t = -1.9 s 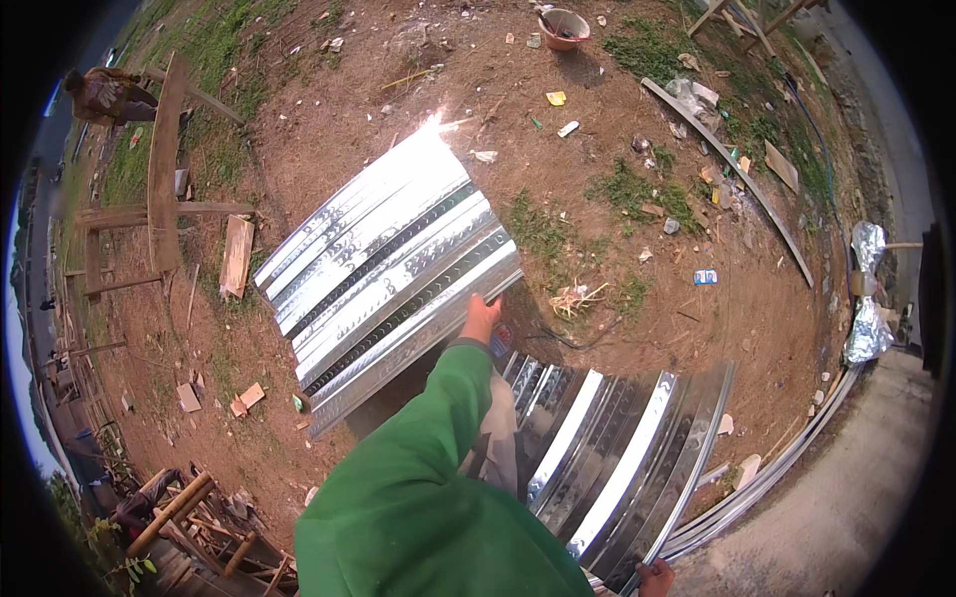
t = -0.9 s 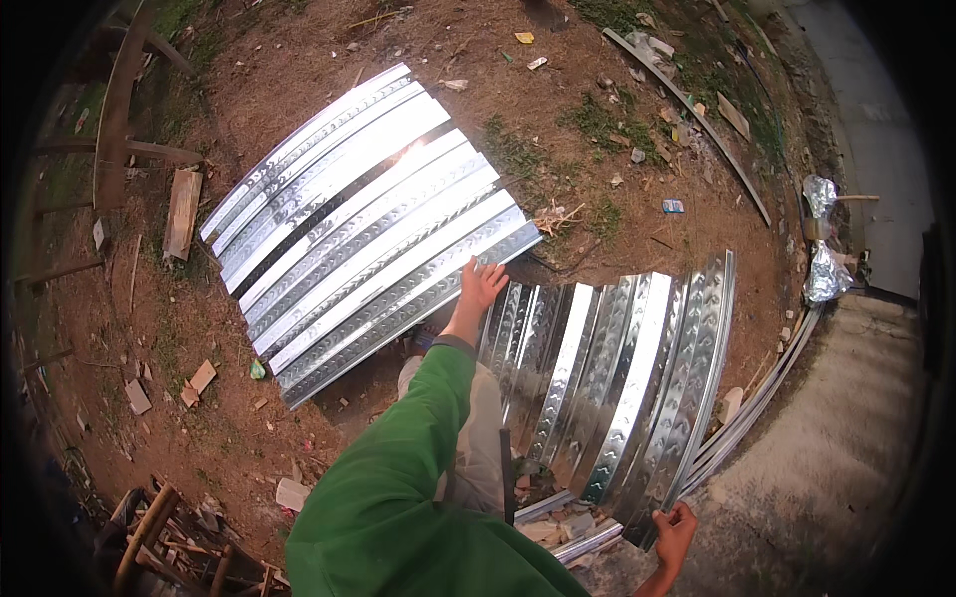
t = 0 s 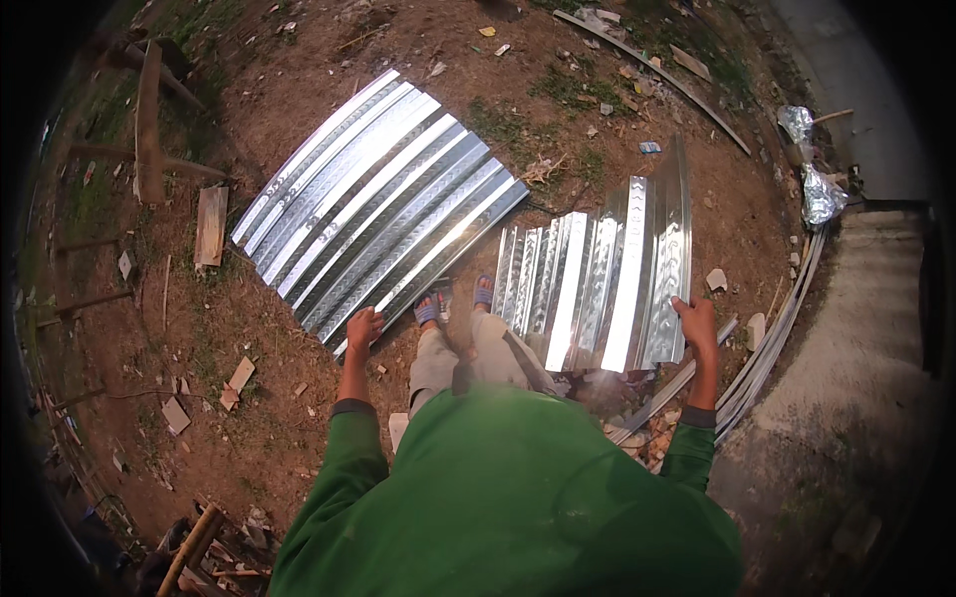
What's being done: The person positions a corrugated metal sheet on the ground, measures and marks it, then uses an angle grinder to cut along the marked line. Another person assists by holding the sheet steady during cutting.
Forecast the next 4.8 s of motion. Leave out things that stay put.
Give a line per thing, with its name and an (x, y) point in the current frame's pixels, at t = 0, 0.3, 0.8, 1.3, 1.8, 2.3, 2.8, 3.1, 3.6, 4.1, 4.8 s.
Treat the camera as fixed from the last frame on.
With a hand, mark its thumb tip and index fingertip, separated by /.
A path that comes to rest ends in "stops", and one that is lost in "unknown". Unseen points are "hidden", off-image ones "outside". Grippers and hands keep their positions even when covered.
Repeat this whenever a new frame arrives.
long corrugated metal sheet: (376, 209) (369, 214) (369, 214) (312, 269) stops
short corrugated metal sheet: (600, 284) (602, 274) (599, 272) (617, 250) (609, 183) (472, 95) (359, 108) (385, 151) (397, 145) (428, 140) (421, 167)
left hand: (370, 308)/(373, 308) (356, 350)/(361, 353) (334, 358)/(340, 358) (358, 353)/(363, 354) (362, 380)/(368, 381) (349, 408)/(357, 407) (337, 402)/(343, 400) (349, 419)/(357, 418) (277, 215)/(234, 171) (300, 164)/(293, 150) (334, 187)/(324, 182)
right hand: (674, 302)/(678, 303) (667, 284)/(673, 292) (673, 267)/(676, 276) (711, 259)/(708, 257) (661, 64)/(664, 73) (370, 12)/outside (370, 34)/(362, 33) (394, 63)/(394, 53) (451, 87)/(451, 80) (531, 50)/(529, 40) (490, 46)/(478, 42)

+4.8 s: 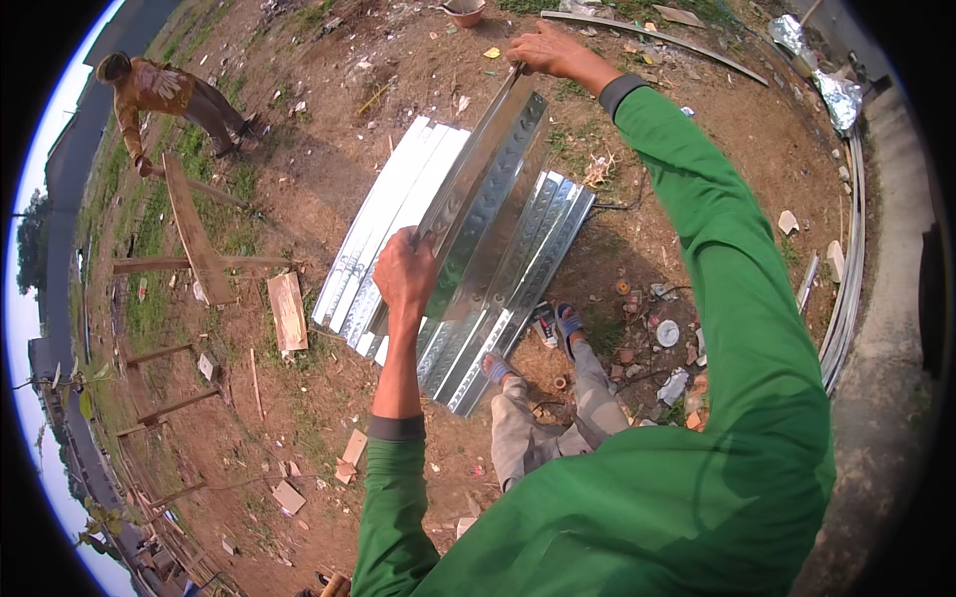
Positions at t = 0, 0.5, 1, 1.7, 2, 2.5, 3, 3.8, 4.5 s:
short corrugated metal sheet: (485, 201) (523, 216) (526, 207) (442, 207) (449, 215) (462, 233) stops
left hand: (428, 238)/(414, 237) (465, 274)/(453, 269) (455, 261)/(445, 254) (377, 197)/(366, 201) (378, 191)/(372, 189) (480, 424)/(478, 425) (514, 494)/(513, 494) (398, 450)/(402, 451) (411, 425)/(415, 427)
right hand: (525, 60)/(510, 59) (591, 87)/(589, 85) (565, 80)/(560, 75) (647, 325)/(647, 302) (671, 466)/(677, 459) (639, 408)/(640, 399) (608, 306)/(607, 304) (583, 473)/(584, 474) (569, 396)/(569, 402)

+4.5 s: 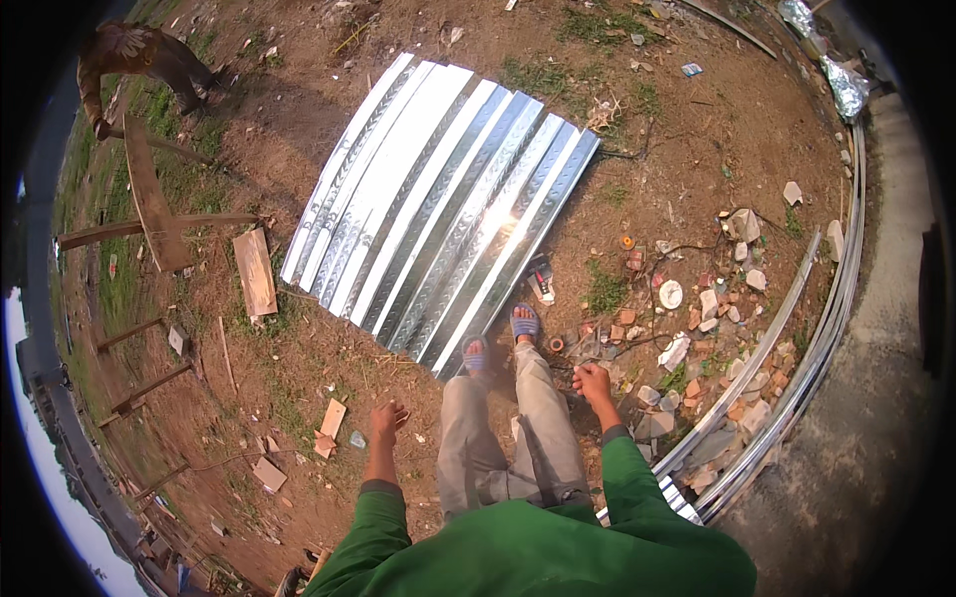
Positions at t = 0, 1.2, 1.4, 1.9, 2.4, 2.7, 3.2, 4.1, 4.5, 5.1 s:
short corrugated metal sheet: (456, 187) (479, 202) (478, 204) (484, 197) (478, 194) (481, 183) (487, 180) (469, 167) (470, 162) (472, 156)
left hand: (393, 398)/(397, 399) (430, 240)/(412, 229) (434, 238)/(413, 222) (459, 242)/(436, 213) (462, 238)/(444, 210) (469, 226)/(451, 199) (472, 216)/(454, 189) (479, 215)/(460, 188) stops
right hand: (574, 363)/(574, 368) (524, 260)/(528, 258) (524, 260)/(528, 259) (523, 252)/(525, 261) (529, 251)/(530, 257) (537, 239)/(538, 244) (540, 229)/(541, 235) (547, 227)/(549, 232) stops

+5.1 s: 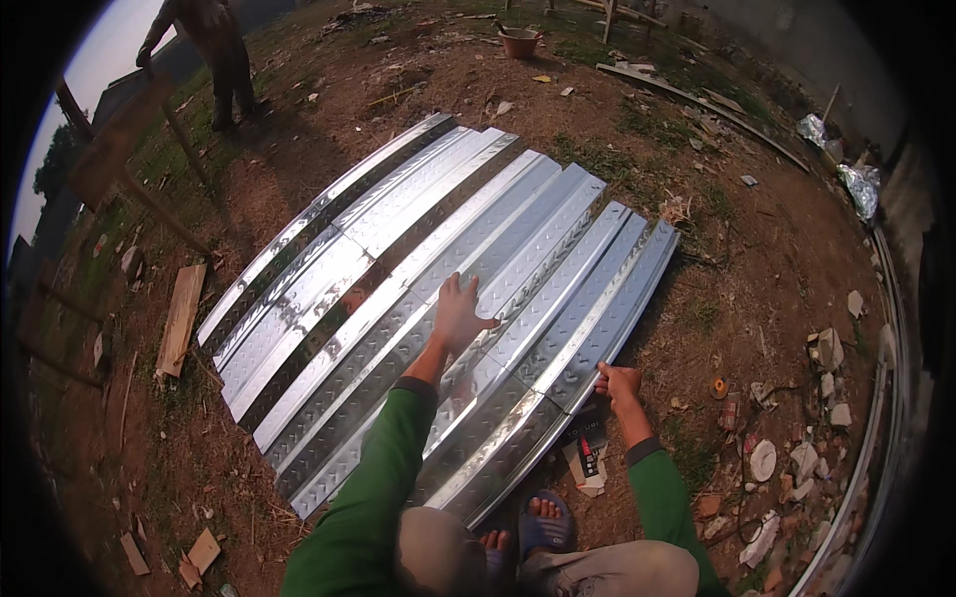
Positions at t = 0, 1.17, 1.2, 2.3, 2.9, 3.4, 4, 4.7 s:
short corrugated metal sheet: (500, 239) (517, 257) stops
angle grinder: hidden (653, 559) (653, 559) (653, 559) hidden hidden (694, 438) (694, 459)
left hand: (494, 324)/(474, 277) (476, 325)/(459, 307) (478, 325)/(458, 315) (512, 529)/(500, 490) (511, 532)/(502, 504) (545, 505)/(516, 504) (362, 448)/(367, 441) (413, 456)/(416, 451)
right hand: (600, 362)/(601, 369) (573, 420)/(574, 422) (570, 431)/(571, 433) (627, 594)/outside (628, 593)/outside (687, 524)/(685, 526) (674, 440)/(701, 435) (600, 548)/(614, 532)

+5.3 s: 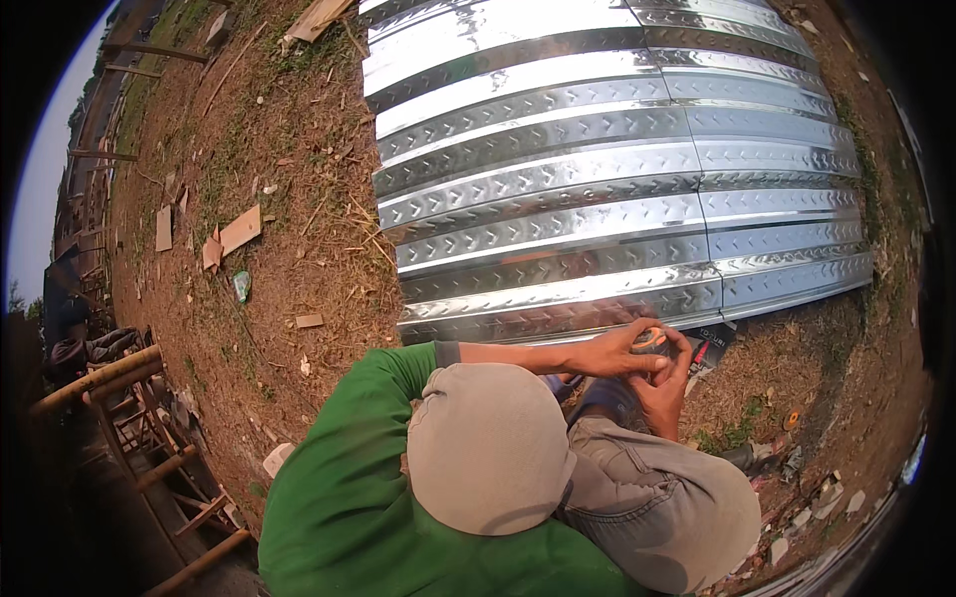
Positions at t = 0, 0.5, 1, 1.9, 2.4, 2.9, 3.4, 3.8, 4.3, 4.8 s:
angle grinder: (754, 454) (754, 454) (754, 454) (754, 454) (754, 454) (754, 454) (754, 454) (736, 461) (765, 418) (804, 339)
orange and black tape measure: (651, 346) (411, 346) (347, 310) (371, 255) (374, 253) (358, 271) (343, 326) (334, 369) (325, 417) hidden
left hand: (664, 364)/(664, 325) (416, 358)/(412, 340) (363, 304)/(355, 312) (385, 251)/(373, 250) (392, 251)/(373, 253) (370, 272)/(361, 280) (285, 319)/(245, 325) (285, 300)/(250, 300) (377, 215)/(343, 195) (609, 240)/(615, 222)
right hand: (629, 369)/(664, 331) (635, 275)/(641, 254) (717, 242)/(739, 244) (611, 237)/(628, 199) (611, 237)/(630, 199) (605, 244)/(626, 215) (644, 331)/(671, 313) (708, 454)/(722, 473) (772, 341)/(763, 342) (804, 357)/(786, 319)

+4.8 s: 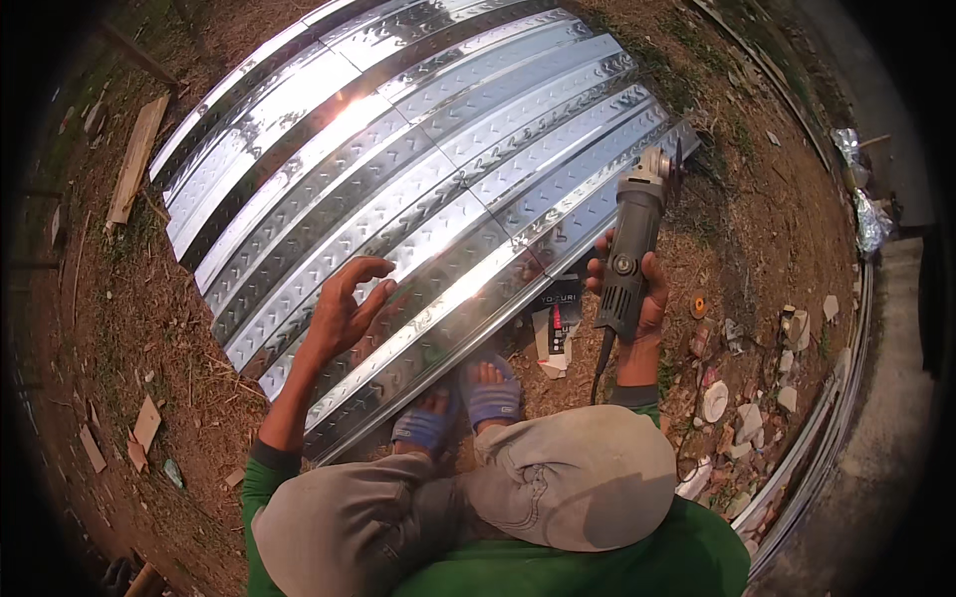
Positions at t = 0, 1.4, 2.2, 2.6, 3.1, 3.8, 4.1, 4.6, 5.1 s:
angle grinder: (633, 243) (485, 278) (613, 278) (600, 288) (590, 261) (588, 275) stops
left hand: (391, 286)/(389, 267) (476, 367)/(456, 358) (427, 356)/(406, 325) (430, 356)/(407, 325) (443, 374)/(413, 327) (434, 385)/(415, 336) stops
right hand: (648, 257)/(612, 238) (478, 315)/(492, 290) (598, 316)/(595, 298) (588, 306)/(591, 298) (590, 297)/(605, 277) (593, 309)/(615, 280) stops

